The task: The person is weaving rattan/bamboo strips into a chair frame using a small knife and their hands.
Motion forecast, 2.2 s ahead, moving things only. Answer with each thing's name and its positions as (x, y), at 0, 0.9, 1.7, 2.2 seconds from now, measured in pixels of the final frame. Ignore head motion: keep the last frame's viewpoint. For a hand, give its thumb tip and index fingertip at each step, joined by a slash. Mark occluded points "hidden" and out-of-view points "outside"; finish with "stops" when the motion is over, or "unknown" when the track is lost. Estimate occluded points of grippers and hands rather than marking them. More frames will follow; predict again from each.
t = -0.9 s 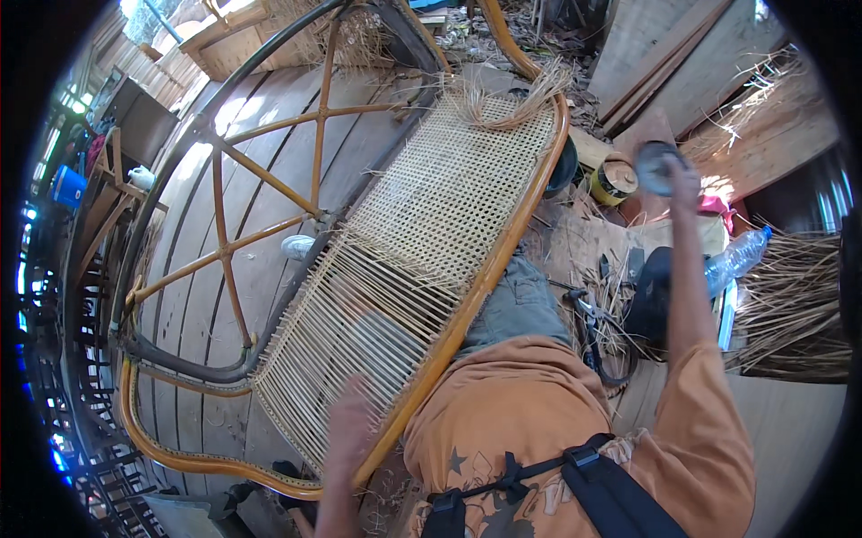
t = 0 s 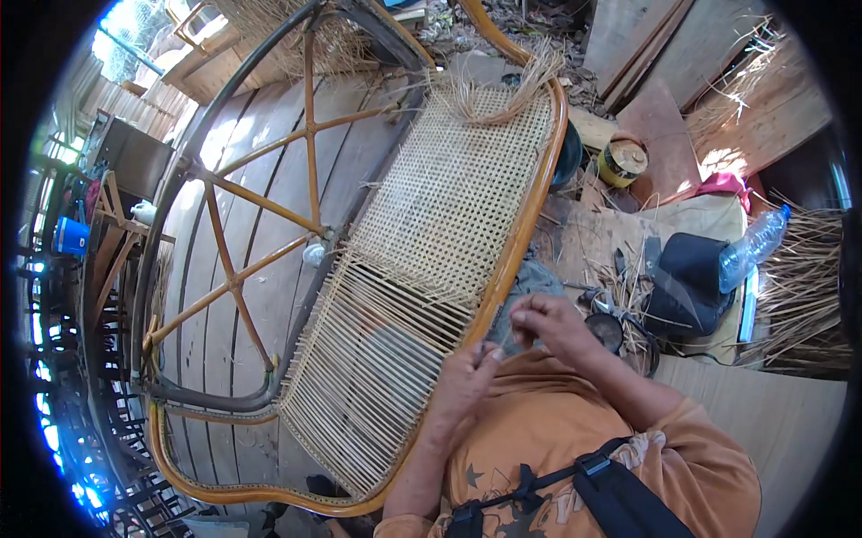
thin rattan strip: (505, 340) (501, 337) (513, 319) (506, 348)
small knife: (478, 354) (408, 410) (381, 423) (374, 449)
left hand: (497, 354)/(497, 358) (434, 413)/(434, 418) (401, 426)/(402, 432) (401, 453)/(405, 447)
right hand: (520, 311)/(515, 314) (576, 245)/(568, 245) (594, 230)/(585, 234) (599, 226)/(592, 227)

